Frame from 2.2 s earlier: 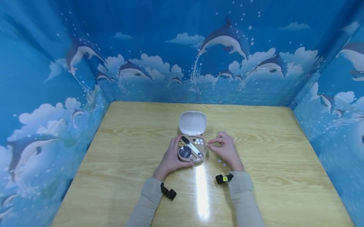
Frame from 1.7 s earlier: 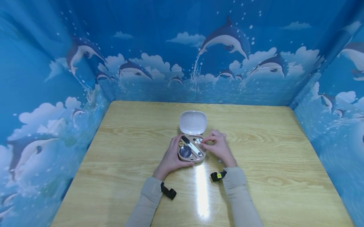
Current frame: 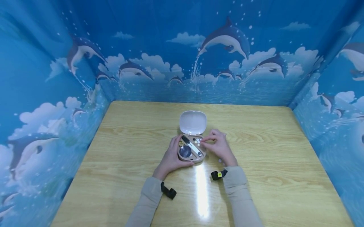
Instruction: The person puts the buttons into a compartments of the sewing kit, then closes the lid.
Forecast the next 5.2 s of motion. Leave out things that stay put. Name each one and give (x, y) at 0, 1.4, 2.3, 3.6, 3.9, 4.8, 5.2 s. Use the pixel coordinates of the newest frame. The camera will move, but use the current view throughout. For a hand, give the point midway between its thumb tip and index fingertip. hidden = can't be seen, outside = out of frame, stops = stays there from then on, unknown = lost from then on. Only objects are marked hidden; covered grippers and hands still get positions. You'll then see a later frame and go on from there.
small white button: hidden (223, 156) (223, 156) (223, 156) (223, 156) (223, 154) (221, 149)
right hand: (201, 143) (225, 150) (223, 157) (223, 156) (223, 156) (224, 154) (223, 151)

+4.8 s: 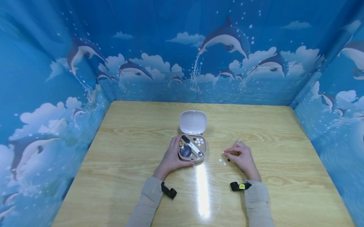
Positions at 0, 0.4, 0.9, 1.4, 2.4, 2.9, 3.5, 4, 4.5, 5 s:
small white button: (223, 154) (222, 149) (218, 146) (211, 142) (203, 145) stops
right hand: (224, 154) (223, 151) (219, 146) (212, 143) (202, 146) (201, 146) (201, 146) (201, 146) (202, 145) (211, 142)

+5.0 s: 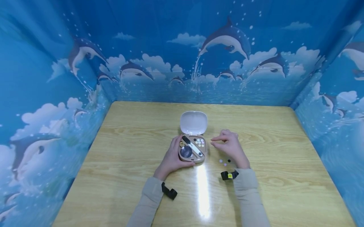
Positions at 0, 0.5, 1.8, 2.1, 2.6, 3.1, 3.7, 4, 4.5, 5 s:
small white button: (221, 161) (221, 161) (221, 161) (221, 161) (220, 160) (220, 159) (220, 158) (219, 155) (214, 147) (205, 142)
right hand: (211, 142) (219, 143) (220, 160) (220, 161) (220, 161) (221, 160) (221, 159) (220, 156) (214, 149) (206, 143)

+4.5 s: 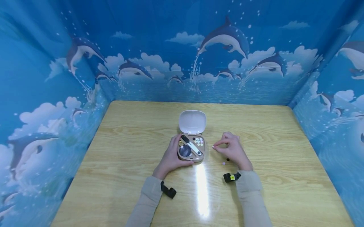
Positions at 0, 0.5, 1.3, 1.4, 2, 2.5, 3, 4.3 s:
small white button: (213, 146) (204, 141) (194, 137) (193, 137) stops
right hand: (213, 148) (205, 142) (194, 138) (194, 138) (191, 137) (190, 137) (190, 137) (203, 133)

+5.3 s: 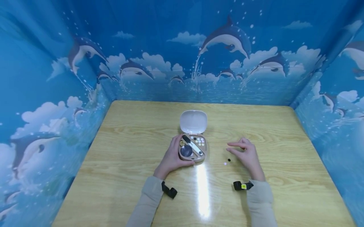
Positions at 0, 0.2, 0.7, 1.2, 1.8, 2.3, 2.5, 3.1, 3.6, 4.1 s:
small black button: (229, 160) (229, 160) (229, 160) (229, 159) (228, 158) (228, 157) (227, 155) (221, 147) (210, 142) (203, 145)
right hand: (228, 147) (230, 153) (231, 160) (230, 161) (229, 160) (229, 159) (228, 157) (221, 149) (211, 144) (203, 146)

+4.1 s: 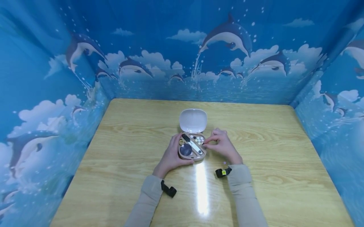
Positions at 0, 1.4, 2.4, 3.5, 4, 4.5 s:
right hand: (203, 145) (212, 143) (226, 160) (225, 165) stops

